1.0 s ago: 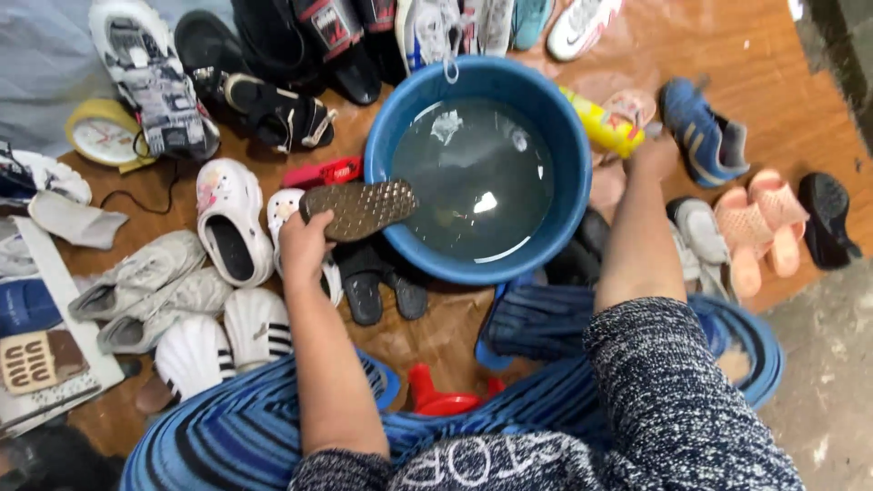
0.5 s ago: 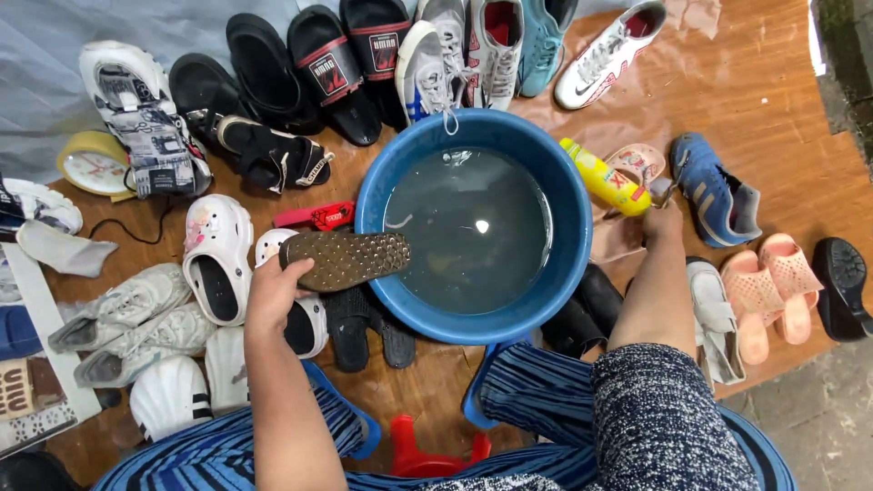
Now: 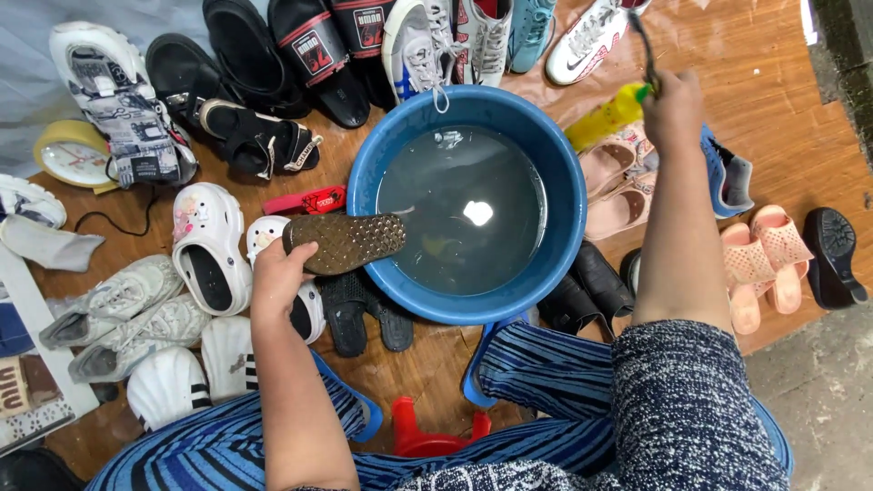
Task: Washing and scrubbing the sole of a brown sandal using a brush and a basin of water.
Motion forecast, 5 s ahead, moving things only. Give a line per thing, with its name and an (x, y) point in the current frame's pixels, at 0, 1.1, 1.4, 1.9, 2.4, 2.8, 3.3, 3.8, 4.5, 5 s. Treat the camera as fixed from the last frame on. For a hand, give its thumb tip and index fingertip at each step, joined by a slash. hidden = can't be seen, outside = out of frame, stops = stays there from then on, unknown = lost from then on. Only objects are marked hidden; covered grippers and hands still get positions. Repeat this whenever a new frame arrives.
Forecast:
brown sandal: (345, 241) (346, 249) (349, 245) (347, 233) (349, 234) (347, 237) (350, 233) (350, 236) (364, 247) (356, 240)
dark slim scrubbing brush: (645, 52) (632, 51) (544, 128) (429, 229) (367, 235) (358, 239) (335, 256) (358, 238) (364, 260) (479, 237)
yellow bottle with green cap: (604, 119) (591, 123) (558, 147) stops
left hand: (309, 246)/(310, 244) (316, 255)/(316, 251) (319, 250)/(316, 247) (318, 240)/(305, 235) (325, 245)/(315, 232) (327, 249)/(313, 233) (328, 247)/(323, 236) (327, 253)/(319, 235) (336, 266)/(334, 242) (322, 264)/(319, 242)
right hand: (650, 90)/(650, 78) (633, 103)/(643, 61) (559, 139)/(559, 133) (445, 259)/(437, 234) (387, 268)/(380, 241) (379, 275)/(369, 249) (361, 292)/(347, 267) (378, 274)/(369, 247) (393, 292)/(372, 268) (494, 253)/(492, 250)

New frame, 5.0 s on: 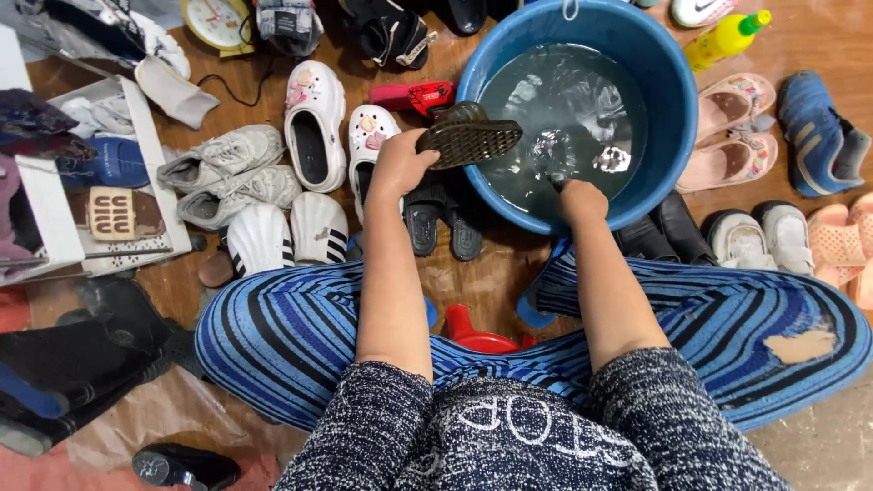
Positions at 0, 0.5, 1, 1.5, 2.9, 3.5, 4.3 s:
dark slim scrubbing brush: (557, 179) (480, 144) (482, 147) (494, 151) (495, 153) (506, 147) (510, 150)
left hand: (434, 154)/(431, 135) (452, 146)/(444, 127) (446, 154)/(445, 134) (431, 154)/(428, 137) (446, 157)/(444, 139) (442, 160)/(441, 140) (428, 164)/(429, 151)
right hand: (570, 196)/(566, 194) (512, 186)/(492, 156) (508, 185)/(494, 157) (512, 187)/(501, 159) (512, 181)/(505, 157) (529, 174)/(517, 152) (529, 182)/(522, 157)

